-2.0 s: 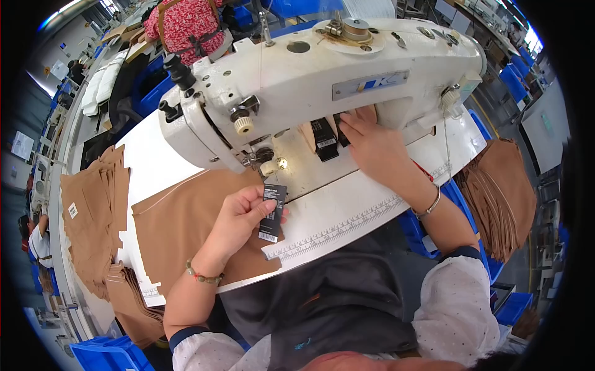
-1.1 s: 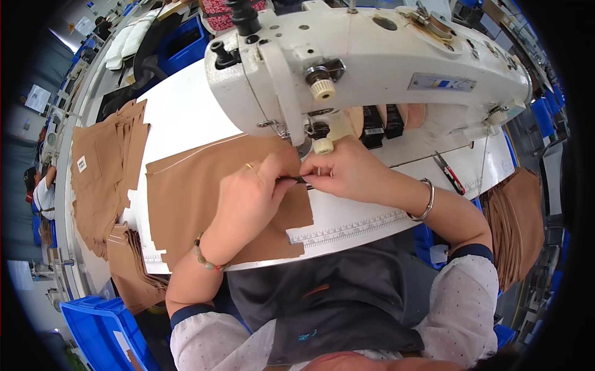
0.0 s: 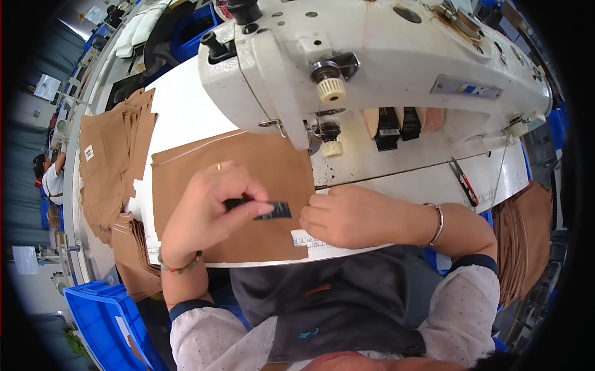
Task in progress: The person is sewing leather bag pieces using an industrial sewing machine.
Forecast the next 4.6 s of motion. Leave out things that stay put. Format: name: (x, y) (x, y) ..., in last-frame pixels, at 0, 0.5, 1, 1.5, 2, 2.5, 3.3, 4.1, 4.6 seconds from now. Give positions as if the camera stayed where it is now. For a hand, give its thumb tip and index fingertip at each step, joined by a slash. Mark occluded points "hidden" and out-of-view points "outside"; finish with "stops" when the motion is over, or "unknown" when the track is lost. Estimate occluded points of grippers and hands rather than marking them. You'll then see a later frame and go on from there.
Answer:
black barcode labels: (260, 210) (293, 225) (287, 172) (293, 171) (292, 171) (280, 171) hidden hidden hidden
left hand: (271, 213)/(263, 209) (331, 273)/(328, 269) (288, 168)/(283, 165) (291, 166)/(285, 165) (292, 166)/(287, 165) (250, 134)/(235, 129) (275, 201)/(285, 166) (286, 196)/(300, 172) (293, 201)/(304, 173)
right hand: (321, 234)/(322, 223) (304, 220)/(295, 213) (322, 227)/(311, 216) (326, 228)/(314, 217) (323, 197)/(311, 186) (323, 189)/(308, 177) (321, 189)/(320, 181) (325, 204)/(319, 192) (326, 219)/(334, 219)

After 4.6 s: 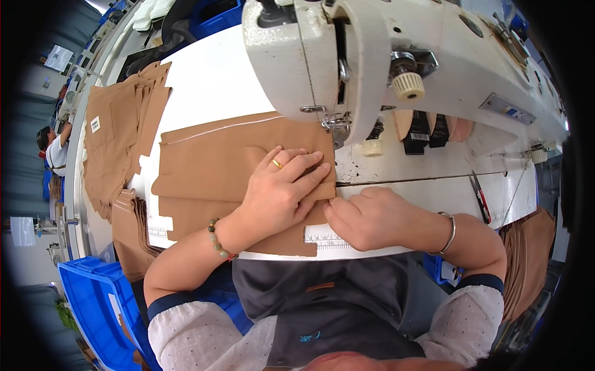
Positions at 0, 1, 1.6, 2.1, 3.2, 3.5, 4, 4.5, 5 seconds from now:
brown fabric bag piece: (244, 185) (243, 161) (245, 161) (245, 163) (238, 145) (233, 135) (232, 134) (239, 131) (252, 188)
left hand: (310, 193)/(327, 166) (308, 186)/(303, 165) (308, 193)/(323, 183) (310, 193)/(323, 184) (302, 170)/(324, 158) (303, 150)/(319, 138) (300, 143)/(317, 133) (265, 116)/(262, 97) (272, 231)/(265, 216)
right hand: (343, 217)/(351, 218) (347, 201)/(345, 190) (350, 202)/(348, 194) (354, 191)/(360, 188) (350, 170)/(342, 162) (350, 159)/(350, 155) (350, 160)/(351, 157) (338, 188)/(328, 176) (318, 211)/(310, 183)

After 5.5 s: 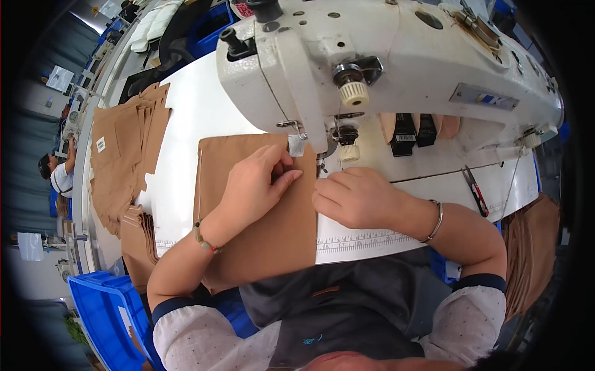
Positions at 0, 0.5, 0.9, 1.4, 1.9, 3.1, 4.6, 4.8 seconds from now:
brown fabric bag piece: (258, 211) (261, 209) (260, 209) (260, 208) (259, 208) (263, 202) (273, 226) (273, 225)
left hand: (292, 174)/(283, 167) (298, 160)/(289, 160) (304, 162)/(289, 164) (303, 161)/(290, 162) (296, 181)/(308, 162) (329, 264)/(318, 221) (311, 298)/(319, 295) (307, 299)/(316, 293)
right hand: (327, 203)/(325, 198) (324, 206)/(320, 199) (326, 210)/(321, 201) (328, 208)/(326, 201) (329, 204)/(320, 197) (334, 241)/(343, 234) (335, 309)/(331, 311) (341, 309)/(343, 305)

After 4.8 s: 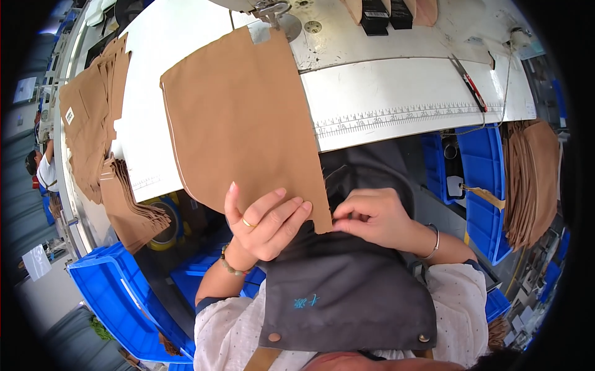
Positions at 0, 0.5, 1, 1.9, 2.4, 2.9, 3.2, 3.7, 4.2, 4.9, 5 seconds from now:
brown fabric bag piece: (245, 130) (244, 128) (241, 130) (236, 104) (228, 91) (220, 83) (213, 80) (207, 57) (203, 34) (197, 23) (195, 20)
left hand: (297, 213)/(305, 204) (197, 207)/(191, 202) (192, 195)/(201, 194) (184, 150)/(179, 169) (178, 117)/(165, 140) (173, 91)/(159, 113) (167, 79)/(156, 94) (264, 81)/(278, 58) (261, 69)/(276, 46) (252, 49)/(268, 33) (243, 44)/(257, 26)
right hand: (338, 223)/(339, 217) (326, 223)/(331, 218) (330, 223)/(338, 214) (322, 169)/(338, 164) (316, 128)/(322, 125) (300, 88)/(303, 82) (296, 70)/(286, 63) (309, 72)/(299, 67) (312, 64)/(297, 53) (308, 60)/(293, 48) (311, 66)/(294, 54)

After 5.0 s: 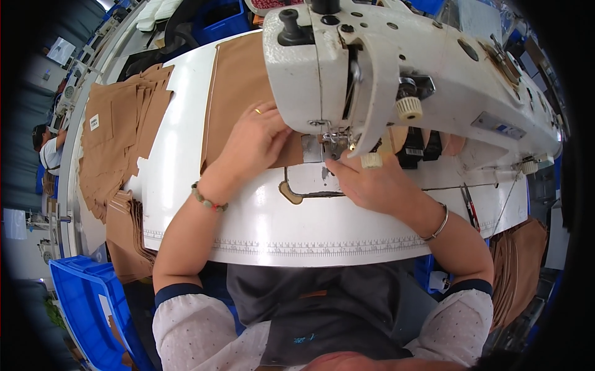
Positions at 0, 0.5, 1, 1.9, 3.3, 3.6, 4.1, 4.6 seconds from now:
brown fabric bag piece: (249, 97) (227, 191) (243, 189) (244, 191) (246, 180) (243, 184) (244, 189) (243, 189)
left hand: (287, 139)/(305, 126) (284, 159)/(276, 141) (303, 155)/(298, 148) (312, 151)/(307, 139) (313, 253)/(309, 200) (309, 246)/(310, 235) (299, 249)/(306, 247) (290, 253)/(299, 244)
right hand: (341, 178)/(331, 164) (314, 242)/(296, 210) (329, 209)/(320, 198) (330, 211)/(325, 201) (336, 247)/(326, 238) (327, 258)/(323, 251) (322, 254)/(328, 248) (327, 246)/(322, 241)

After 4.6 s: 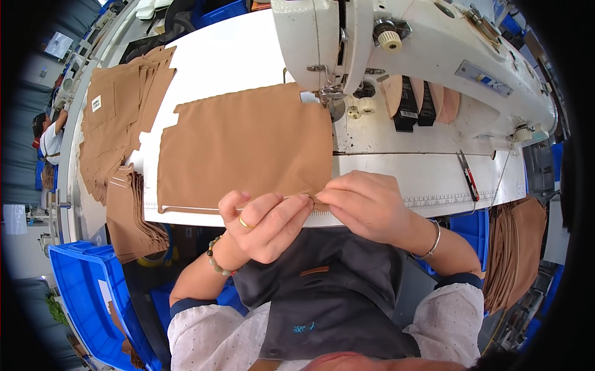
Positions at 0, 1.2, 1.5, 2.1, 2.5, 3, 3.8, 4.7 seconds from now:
brown fabric bag piece: (245, 148) (246, 148) (248, 150) (251, 151) (249, 151) (250, 127) (236, 99) (242, 100)
left hand: (291, 214)/(301, 203) (305, 207)/(308, 200) (306, 216)/(310, 215) (312, 221)/(314, 215) (315, 203)/(320, 164) (313, 164)/(316, 135) (311, 145)/(310, 130) (304, 150)/(316, 139)
right hand: (329, 205)/(324, 197) (334, 218)/(326, 204) (338, 216)/(329, 205) (337, 223)/(337, 216) (340, 223)/(343, 218) (336, 190)/(342, 187) (333, 148)/(328, 140) (345, 154)/(342, 149)

